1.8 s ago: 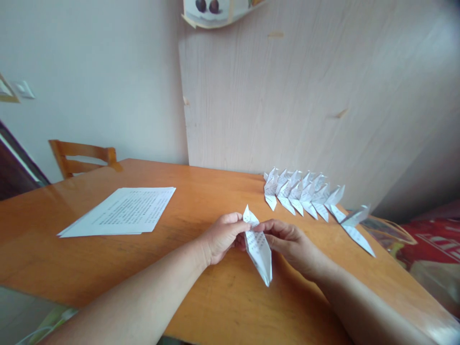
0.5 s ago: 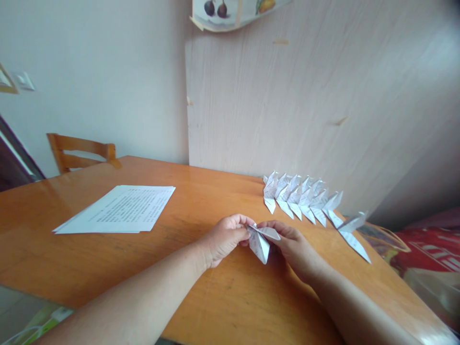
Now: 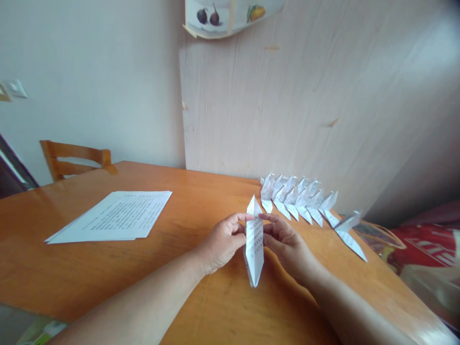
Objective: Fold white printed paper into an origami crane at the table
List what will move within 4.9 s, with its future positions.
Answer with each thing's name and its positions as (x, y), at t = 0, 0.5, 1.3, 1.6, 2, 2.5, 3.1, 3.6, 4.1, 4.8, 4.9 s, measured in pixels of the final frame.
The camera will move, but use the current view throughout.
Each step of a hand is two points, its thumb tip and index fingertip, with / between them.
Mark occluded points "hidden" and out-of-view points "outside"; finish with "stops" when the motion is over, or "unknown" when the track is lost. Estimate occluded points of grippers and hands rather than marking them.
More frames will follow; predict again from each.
left hand: (255, 236)/(255, 221) (258, 232)/(255, 230) (252, 229)/(248, 216) (249, 224)/(252, 224) (254, 230)/(251, 229) (256, 231)/(252, 230) (254, 232)/(253, 230) (247, 231)/(246, 224) (252, 228)/(251, 235) (254, 237)/(250, 228) (254, 238)/(250, 228)
right hand: (260, 235)/(258, 220) (260, 236)/(251, 227) (259, 234)/(254, 228) (261, 233)/(256, 228) (264, 229)/(259, 217) (259, 233)/(261, 238) (259, 234)/(262, 239) (261, 230)/(263, 235) (262, 229)/(255, 234) (260, 233)/(263, 225) (260, 234)/(261, 225)

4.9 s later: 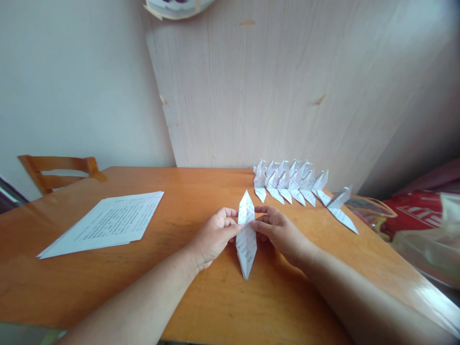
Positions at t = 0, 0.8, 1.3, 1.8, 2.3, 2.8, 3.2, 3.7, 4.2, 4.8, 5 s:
partly folded white printed paper crane: (247, 235) (246, 248) (247, 250) (247, 250) (248, 251) (248, 250) stops
left hand: (246, 226)/(242, 217) (233, 233)/(241, 234) (237, 241)/(246, 244) (236, 240)/(246, 242) (236, 243)/(245, 239) (235, 248)/(245, 236) (234, 249)/(244, 237) (242, 244)/(245, 240) (240, 247)/(243, 242) (242, 239)/(239, 241) (242, 238)/(237, 240)
right hand: (251, 222)/(253, 213) (253, 237)/(250, 219) (255, 240)/(250, 226) (263, 251)/(255, 257) (263, 254)/(260, 259) (264, 261)/(257, 249) (259, 253)/(258, 256) (257, 235)/(261, 246) (258, 247)/(257, 251) (255, 238)/(259, 246) (254, 236)/(262, 244)

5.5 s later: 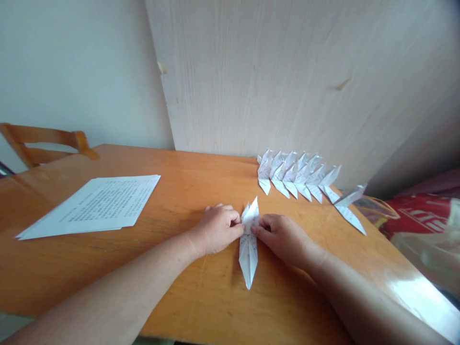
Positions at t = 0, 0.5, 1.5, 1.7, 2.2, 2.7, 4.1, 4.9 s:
left hand: (243, 226)/(236, 233) (240, 228)/(237, 230) (243, 230)/(241, 226) (243, 230)/(242, 225) (245, 230)/(246, 226) (245, 229)/(246, 225) (234, 227)/(240, 230) (234, 226)/(244, 229)
right hand: (256, 228)/(266, 238) (255, 228)/(265, 238) (257, 230)/(264, 231) (258, 226)/(263, 229) (259, 226)/(264, 230) (252, 234)/(265, 236) (252, 246)/(246, 243) (252, 247)/(245, 243)

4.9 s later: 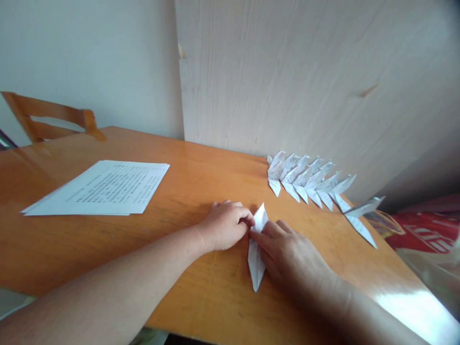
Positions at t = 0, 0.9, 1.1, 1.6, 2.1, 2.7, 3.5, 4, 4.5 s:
partly folded white printed paper crane: (256, 244) (251, 234) (251, 230) (253, 230) (257, 231) stops
left hand: (244, 224)/(253, 228) (258, 246)/(251, 229) (249, 238)/(252, 227) (251, 237)/(255, 233) (255, 233)/(258, 233) (255, 233)/(263, 233) (254, 233)/(264, 235) (253, 233)/(263, 231) (258, 240)/(261, 232)
right hand: (262, 247)/(254, 243) (281, 226)/(273, 219) (290, 212)/(285, 208) (280, 211)/(286, 223) (286, 211)/(293, 223) (278, 218)/(287, 227) (279, 221)/(289, 231) (280, 222)/(291, 231) (281, 218)/(294, 231)

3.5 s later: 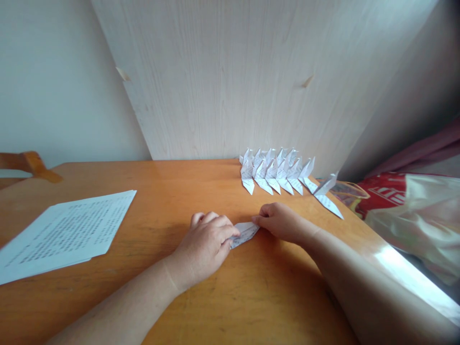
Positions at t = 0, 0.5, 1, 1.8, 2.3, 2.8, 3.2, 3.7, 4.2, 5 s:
partly folded white printed paper crane: (236, 238) (236, 238) (237, 237) (227, 222) (232, 229) (237, 233) (235, 235) stops
left hand: (230, 240)/(240, 239) (229, 241)/(238, 236) (236, 246)/(237, 236) (233, 227)/(229, 226) (240, 235)/(240, 223) (229, 221)/(231, 216) (230, 221)/(229, 221) (230, 222)/(229, 219) (224, 216)/(225, 222) (227, 215)/(231, 222)
right hand: (255, 220)/(266, 227) (256, 221)/(268, 226) (256, 217)/(269, 226) (238, 222)/(239, 234) (234, 219)/(241, 218) (242, 217)/(245, 216) (239, 220)/(240, 221) stops

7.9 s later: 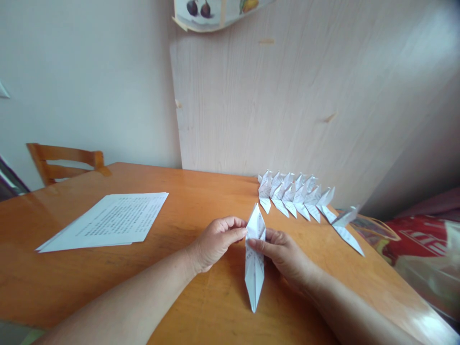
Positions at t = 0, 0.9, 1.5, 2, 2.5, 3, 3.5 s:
partly folded white printed paper crane: (254, 255) (251, 257) (253, 258) (252, 264) (252, 272) stops
left hand: (249, 231)/(253, 232) (247, 228)/(244, 236) (246, 223)/(242, 229) (256, 236)/(253, 236) (250, 226)/(245, 233) (244, 217)/(237, 232) (235, 211)/(241, 229)
right hand: (251, 242)/(251, 247) (247, 244)/(252, 250) (248, 244)/(251, 251) (247, 251)/(249, 255) (245, 265)/(253, 268) (246, 267)/(254, 271) (247, 264)/(253, 267)

